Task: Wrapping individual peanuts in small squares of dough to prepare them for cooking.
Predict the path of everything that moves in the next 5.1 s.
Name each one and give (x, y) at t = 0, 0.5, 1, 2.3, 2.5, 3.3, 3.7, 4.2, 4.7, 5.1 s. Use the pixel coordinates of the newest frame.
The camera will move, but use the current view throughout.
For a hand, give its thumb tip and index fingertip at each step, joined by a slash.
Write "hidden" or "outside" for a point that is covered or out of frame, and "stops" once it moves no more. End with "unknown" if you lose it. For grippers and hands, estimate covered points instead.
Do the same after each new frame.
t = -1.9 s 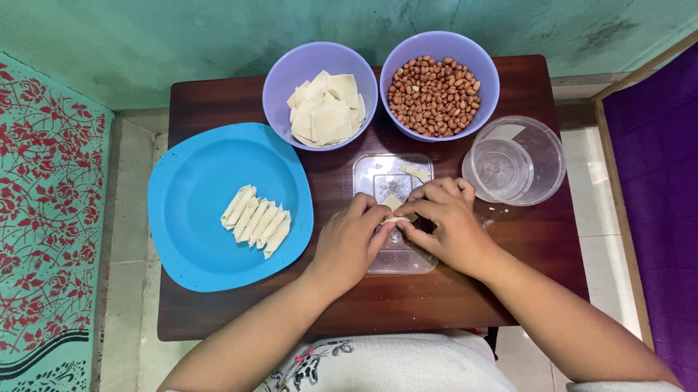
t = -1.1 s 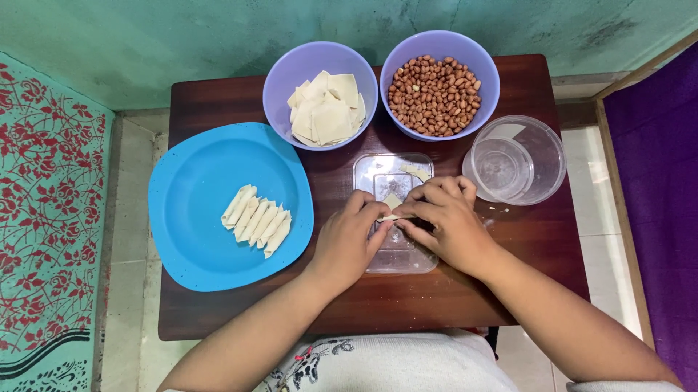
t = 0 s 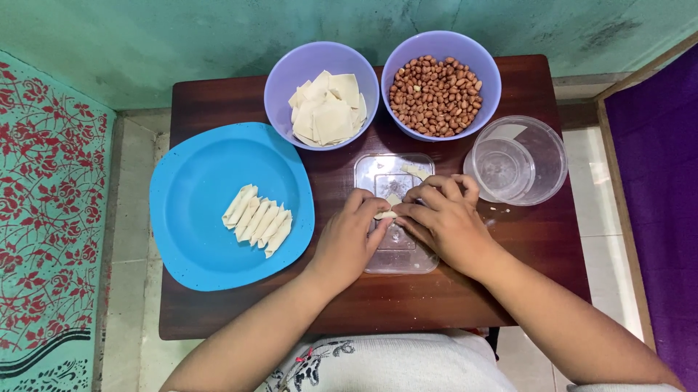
rolled dough wrapper: (389, 212) (389, 212) (388, 212) (389, 212) (390, 211) (390, 221) (397, 220) (400, 216) stops
right hand: (402, 217)/(400, 210) (400, 219)/(400, 210) (397, 215)/(398, 209) (397, 216)/(400, 208) (397, 215)/(401, 206) (400, 226)/(401, 216) (401, 231)/(398, 203) (422, 218)/(419, 203) (461, 182)/(497, 183) (472, 175)/(498, 174)

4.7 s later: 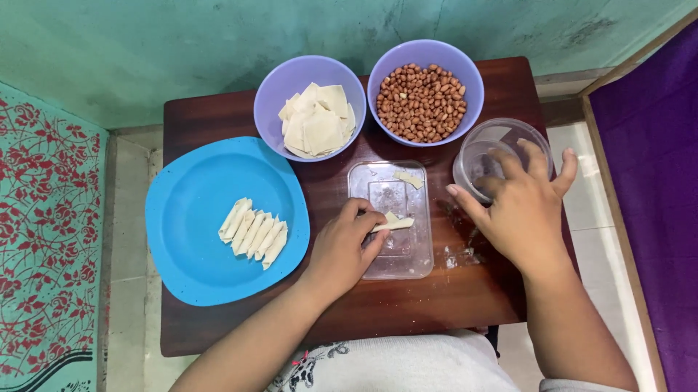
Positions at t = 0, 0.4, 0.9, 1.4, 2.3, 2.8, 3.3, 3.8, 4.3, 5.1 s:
left hand: (384, 236)/(382, 225) (384, 236)/(384, 224) (384, 234)/(383, 230) (384, 234)/(382, 229) (386, 232)/(384, 224) (386, 227)/(384, 223) (385, 226)/(382, 219) (388, 235)/(389, 210) (394, 231)/(397, 219) (394, 236)/(397, 223)
right hand: (450, 188)/(486, 187) (460, 181)/(486, 179) (401, 235)/(400, 217) (394, 241)/(394, 222) (396, 228)/(396, 223) (397, 226)/(395, 217) (398, 225)/(396, 216) (395, 226)/(396, 216) (407, 225)/(399, 218) (404, 229)/(399, 216)

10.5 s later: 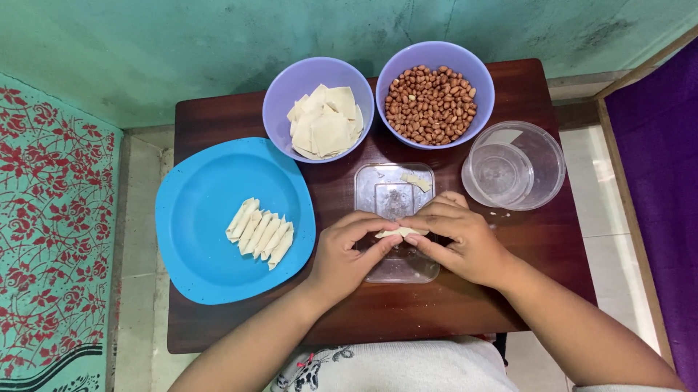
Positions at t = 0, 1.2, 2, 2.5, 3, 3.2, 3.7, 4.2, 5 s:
rolled dough wrapper: (401, 232) (402, 238) (399, 243) (397, 243) (400, 249) (401, 247) (400, 245) (397, 242) (399, 239)
left hand: (398, 238)/(398, 228) (397, 244)/(396, 231) (402, 255)/(396, 238) (400, 256)/(392, 233) (399, 256)/(397, 243) (401, 259)/(394, 243) (398, 254)/(394, 240) (401, 250)/(397, 236) (398, 248)/(395, 232)
right hand: (407, 240)/(396, 223) (407, 243)/(404, 234) (404, 246)/(404, 234) (402, 246)/(403, 236) (404, 256)/(403, 237) (404, 249)/(404, 239) (406, 247)/(403, 239) (407, 243)/(402, 231) (405, 243)/(401, 231)

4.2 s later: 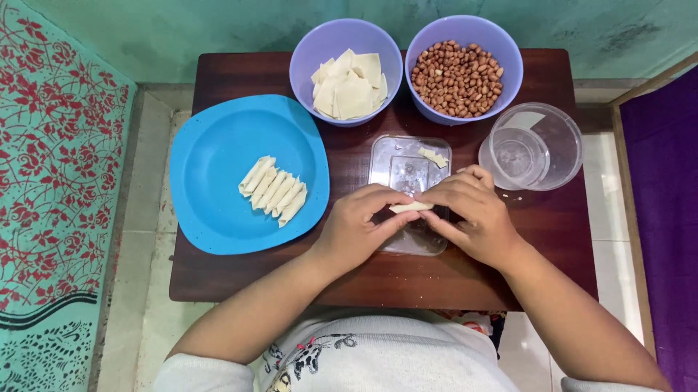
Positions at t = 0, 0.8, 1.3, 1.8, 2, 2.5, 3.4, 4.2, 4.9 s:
rolled dough wrapper: (411, 207) (413, 206) (415, 205) (366, 210) (309, 210) (285, 207) (284, 214) (294, 212) (294, 212)
left hand: (415, 214)/(412, 199) (411, 212)/(410, 197) (402, 215)/(407, 198) (347, 225)/(347, 209) (293, 224)/(289, 210) (274, 217)/(268, 208) (280, 219)/(273, 214) (321, 98)/(325, 96) (330, 115)/(334, 86)
right hand: (421, 210)/(417, 197) (418, 210)/(416, 197) (421, 209)/(416, 195) (369, 216)/(360, 201) (319, 211)/(303, 201) (287, 204)/(284, 198) (289, 213)/(287, 205) (371, 83)/(365, 79) (373, 101)/(367, 90)

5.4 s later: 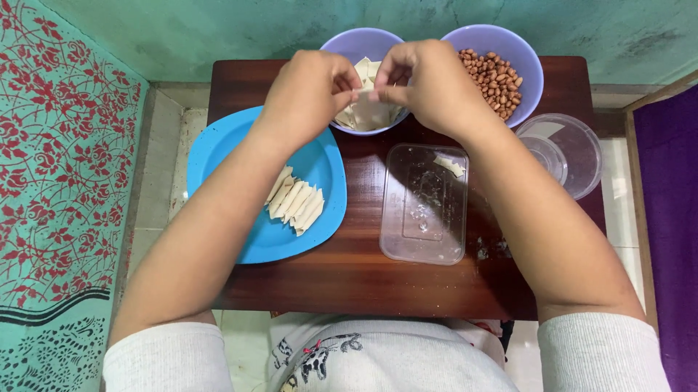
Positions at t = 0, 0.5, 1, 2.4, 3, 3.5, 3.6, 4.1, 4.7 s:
flat dough square: (368, 100) (419, 174) (432, 181) (431, 207) (433, 210) (441, 225) (441, 225) (437, 228) (430, 203)
left hand: (348, 98)/(353, 93) (395, 196)/(407, 149) (397, 189)/(405, 184) (415, 211)/(399, 209) (412, 206)/(409, 181) (419, 217)/(417, 189) (418, 212)/(415, 187) (404, 203)/(413, 168) (415, 208)/(414, 188)
right hand: (377, 98)/(381, 90) (432, 162)/(427, 126) (451, 190)/(450, 179) (437, 210)/(431, 204) (439, 208)/(435, 202) (438, 194)/(429, 192) (438, 190)/(431, 185) (436, 240)/(437, 208) (431, 217)/(435, 175)

